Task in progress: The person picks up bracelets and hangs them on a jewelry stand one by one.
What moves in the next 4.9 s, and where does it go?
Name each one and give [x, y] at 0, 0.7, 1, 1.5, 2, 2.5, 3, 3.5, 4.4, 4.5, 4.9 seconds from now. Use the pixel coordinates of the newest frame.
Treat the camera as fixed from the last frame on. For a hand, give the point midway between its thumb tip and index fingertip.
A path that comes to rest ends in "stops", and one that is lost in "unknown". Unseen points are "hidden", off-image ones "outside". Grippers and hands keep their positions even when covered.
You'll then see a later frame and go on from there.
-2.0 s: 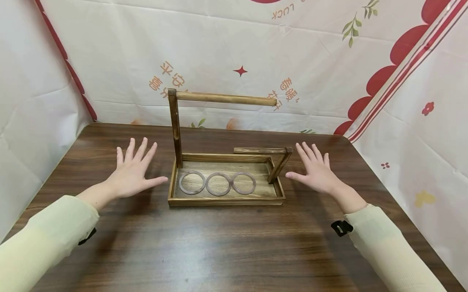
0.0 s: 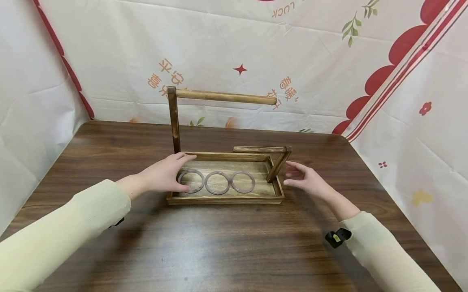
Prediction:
pale lavender bangle: [192, 181] [192, 181] [192, 181] [193, 180] [192, 179] [194, 174] [198, 166] [200, 160] [202, 155] stops
left hand: [201, 172] [206, 178] [207, 178] [206, 182] [206, 181] [208, 174] [211, 167] [212, 161] [213, 156] stops
right hand: [293, 171] [287, 179] stops

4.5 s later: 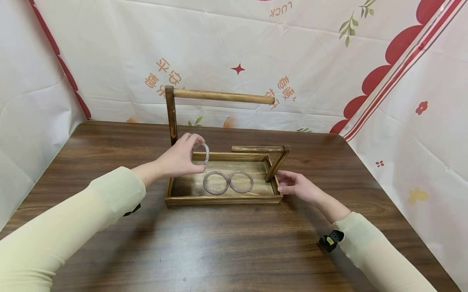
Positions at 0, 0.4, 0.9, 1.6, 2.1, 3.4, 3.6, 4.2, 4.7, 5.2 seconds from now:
pale lavender bangle: [200, 155] [201, 152] [204, 151] [214, 150] [221, 149] [236, 148] [239, 148] [246, 147] [250, 147] [257, 149]
left hand: [212, 156] [213, 154] [216, 153] [227, 151] [233, 150] [247, 149] [250, 148] [257, 146] [262, 146] [270, 149]

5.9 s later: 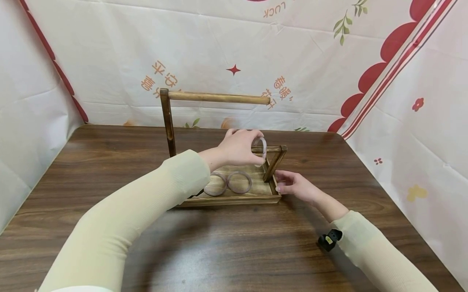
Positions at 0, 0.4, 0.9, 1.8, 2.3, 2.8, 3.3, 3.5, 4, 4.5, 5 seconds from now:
left hand: [271, 149] [272, 151] [275, 153] [271, 140] [254, 143] [239, 152] [233, 162] [231, 165] [229, 174] [229, 179] [229, 182]

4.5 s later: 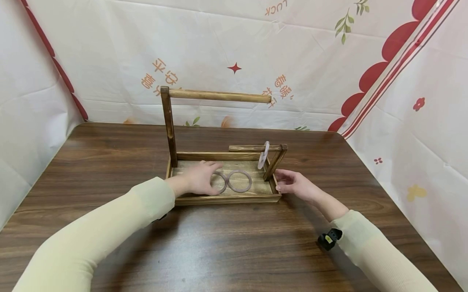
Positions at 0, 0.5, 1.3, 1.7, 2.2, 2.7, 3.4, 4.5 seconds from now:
translucent purple bangle: [215, 182] [215, 183] [214, 180] [214, 174] [213, 169] [212, 165] [211, 159] [211, 151]
left hand: [229, 178] [229, 181] [228, 179] [227, 174] [226, 170] [225, 166] [224, 160] [223, 150]

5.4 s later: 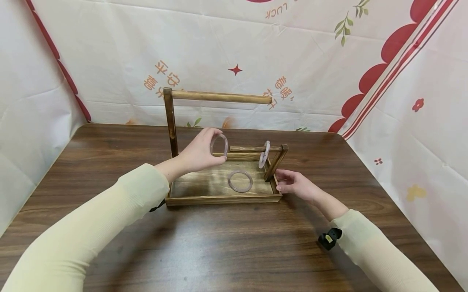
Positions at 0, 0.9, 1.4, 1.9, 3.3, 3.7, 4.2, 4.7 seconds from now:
translucent purple bangle: [219, 147] [232, 145] [239, 145] [247, 146] [250, 149] [250, 151] stops
left hand: [230, 145] [243, 145] [250, 144] [259, 145] [263, 147] [263, 149] [259, 147] [248, 147]

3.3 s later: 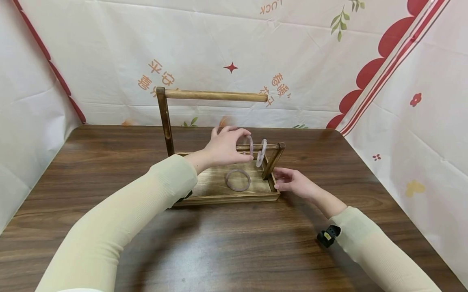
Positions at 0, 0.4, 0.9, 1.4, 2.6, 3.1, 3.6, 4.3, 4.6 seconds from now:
left hand: [260, 146] [259, 147] [256, 145] [245, 146] [228, 160] [235, 168] [245, 172] [252, 175] [253, 176]

